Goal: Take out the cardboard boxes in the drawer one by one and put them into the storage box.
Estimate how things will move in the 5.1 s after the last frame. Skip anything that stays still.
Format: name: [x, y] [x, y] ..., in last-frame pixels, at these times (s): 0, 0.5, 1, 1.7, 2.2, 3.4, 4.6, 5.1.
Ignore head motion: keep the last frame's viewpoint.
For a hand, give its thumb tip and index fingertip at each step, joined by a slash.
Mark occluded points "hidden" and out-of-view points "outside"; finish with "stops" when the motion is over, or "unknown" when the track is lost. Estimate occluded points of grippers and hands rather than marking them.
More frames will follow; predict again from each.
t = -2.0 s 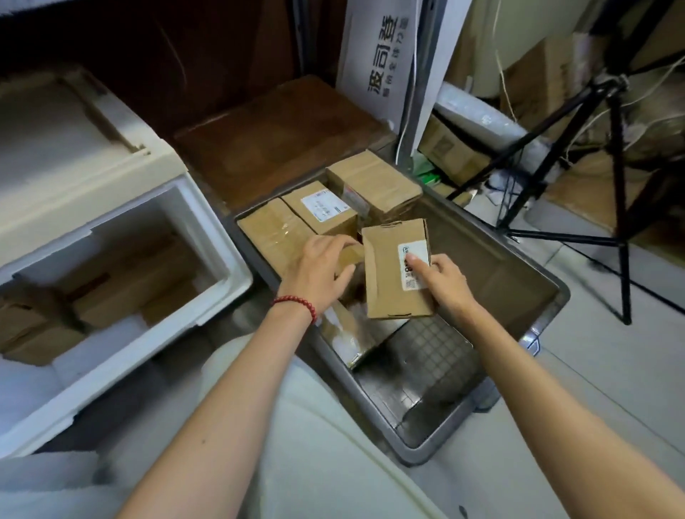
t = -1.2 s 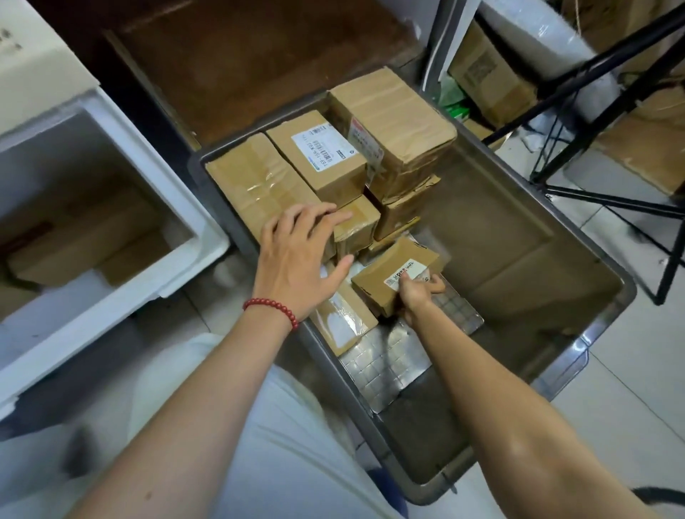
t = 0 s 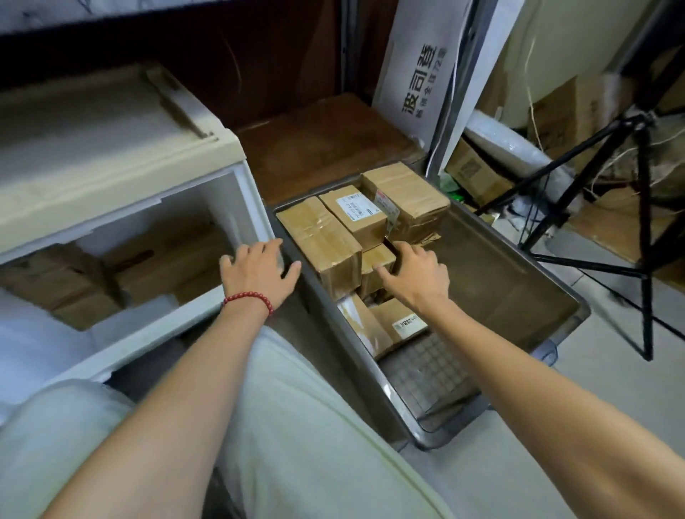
long cardboard box with red print: [166, 262] [166, 262] [166, 262] [166, 262] [167, 258] [125, 289] [150, 300] [148, 303]
left hand: [298, 258]/[277, 237] [105, 334]/[60, 313] [101, 338]/[64, 315] [137, 293]/[107, 277] [152, 284]/[124, 285] [53, 307]/[22, 300] [90, 328]/[13, 315] [60, 312]/[6, 314]
right hand: [376, 260]/[395, 239] [177, 296]/[205, 264] [167, 304]/[188, 268] [179, 264]/[206, 230] [181, 255]/[214, 228] [169, 281]/[199, 248] [192, 271]/[204, 241] [192, 261]/[212, 257]

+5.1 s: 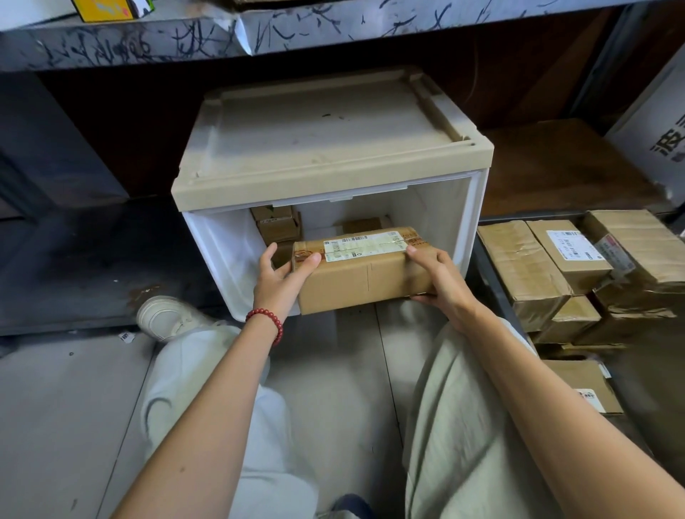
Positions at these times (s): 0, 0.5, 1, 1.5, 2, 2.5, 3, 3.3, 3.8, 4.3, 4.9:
long cardboard box with red print: [362, 270] [362, 261] [461, 257] outside outside outside outside outside [653, 458] [581, 458] [590, 458]
left hand: [314, 253]/[276, 241] [340, 279]/[295, 245] [431, 254]/[378, 224] [660, 306]/[611, 251] [603, 361]/[593, 324] [610, 363]/[611, 334] [608, 361]/[606, 335] [569, 385]/[552, 354] [567, 391]/[548, 351] [564, 394]/[552, 351] [608, 375]/[591, 346]
right hand: [409, 247]/[417, 249] [398, 254]/[407, 244] [496, 238]/[515, 224] outside outside outside outside outside [666, 421]/[673, 416] [608, 435]/[606, 421] [599, 434]/[597, 413]

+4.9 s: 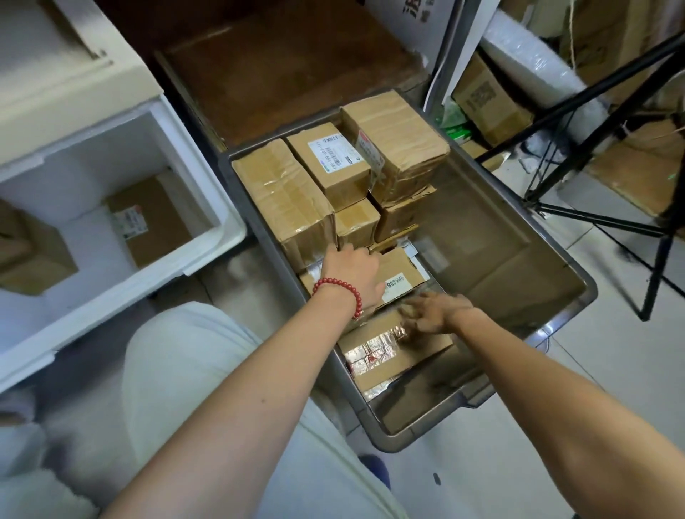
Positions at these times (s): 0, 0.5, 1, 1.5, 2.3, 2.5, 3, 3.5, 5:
flat cardboard box with red-and-white label: [148, 220] [148, 220] [148, 220] [148, 220] [148, 220] [148, 220] [145, 222] [143, 236] [47, 305]
left hand: [383, 276]/[372, 251] [287, 244]/[272, 228] outside outside [83, 267]/[66, 254] [96, 253]/[81, 240] [94, 242]/[75, 223] [109, 262]/[77, 222] outside
right hand: [399, 319]/[402, 297] [357, 246]/[365, 211] [22, 296]/[60, 226] [31, 298]/[68, 241] [110, 239]/[154, 210] [114, 238]/[161, 205] [142, 259]/[168, 211] [164, 259]/[163, 209] [91, 329]/[122, 238]

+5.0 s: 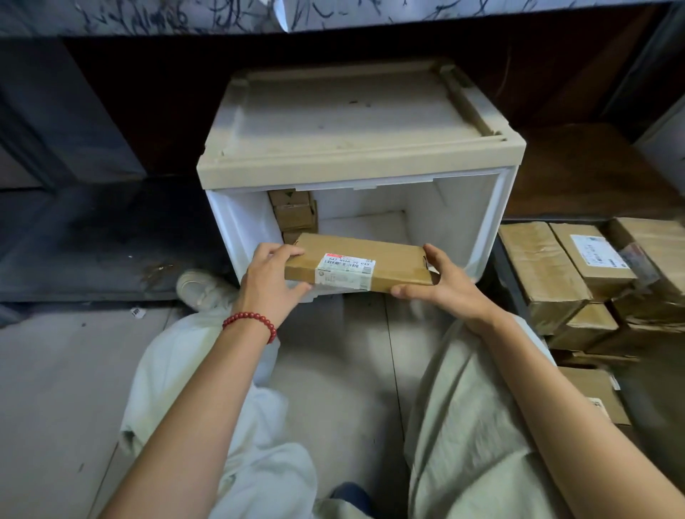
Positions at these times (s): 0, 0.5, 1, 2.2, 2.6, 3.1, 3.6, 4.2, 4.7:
flat cardboard box with red-and-white label: [360, 263] [356, 264] [360, 267] [456, 245] [673, 278] outside [633, 420] [607, 425] [655, 436]
left hand: [309, 282]/[300, 246] [309, 275]/[292, 259] [321, 277]/[300, 244] [393, 246]/[372, 218] [574, 250]/[566, 211] [649, 337]/[654, 305] [606, 355]/[617, 332] [607, 355]/[616, 337] [603, 356]/[609, 321]
right hand: [394, 292]/[423, 243] [394, 272]/[410, 240] [415, 256]/[428, 235] [494, 236]/[514, 225] [670, 294]/outside outside [647, 413]/[650, 405] [603, 425]/[621, 416] [634, 365]/[654, 359]

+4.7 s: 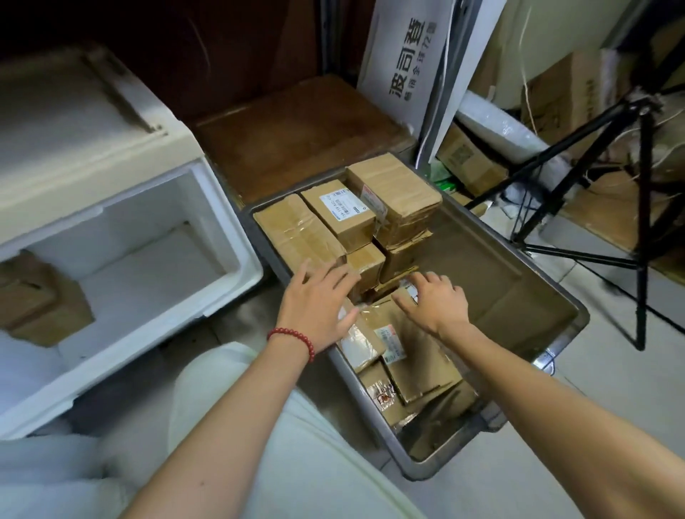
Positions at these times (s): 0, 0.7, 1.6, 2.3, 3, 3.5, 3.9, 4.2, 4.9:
small taped cardboard box with shipping label: [59, 316] [59, 316] [59, 316] [59, 316] [78, 303] [96, 298] [135, 293] [109, 299] [114, 363]
left hand: [362, 304]/[358, 269] [47, 372]/outside [57, 359]/[16, 332] [69, 336]/[17, 315] [64, 324]/[29, 302] [82, 329]/[32, 295] [49, 347]/[15, 310] [63, 351]/[24, 319] [60, 431]/outside
right hand: [394, 289]/[408, 273] [95, 317]/[130, 278] [81, 321]/[93, 294] [63, 324]/[70, 291] [61, 303]/[76, 283] [75, 295]/[91, 286] [106, 284]/[129, 270] [87, 294]/[112, 276] [121, 333]/[153, 328]

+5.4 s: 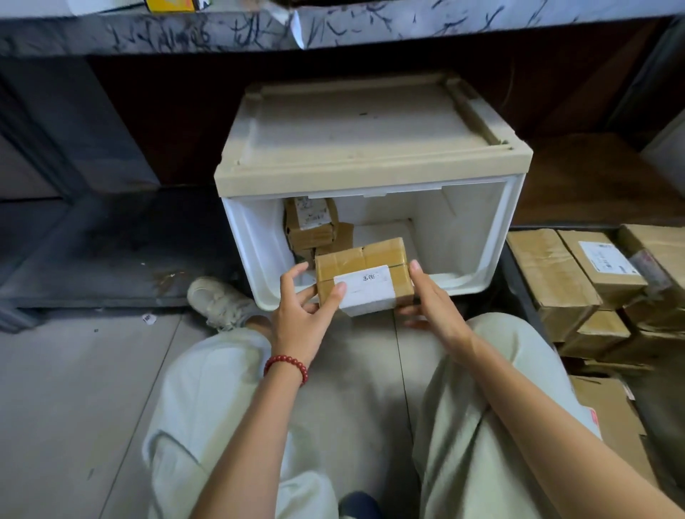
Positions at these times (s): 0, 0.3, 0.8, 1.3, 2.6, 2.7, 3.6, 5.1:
small taped cardboard box with shipping label: [364, 277] [361, 270] [368, 292] [566, 256] [568, 370] [571, 372] [590, 372] hidden
left hand: [343, 287]/[314, 267] [345, 285]/[313, 262] [370, 292]/[331, 266] [544, 242]/[504, 207] [569, 316]/[558, 284] [565, 314]/[555, 280] [349, 287]/[336, 261] [342, 259]/[311, 248]
right hand: [413, 260]/[393, 273] [406, 264]/[393, 285] [393, 277]/[410, 279] [578, 249]/[577, 240] [578, 364]/[574, 377] [582, 363]/[595, 370] [395, 283]/[406, 259] [354, 242]/[357, 229]

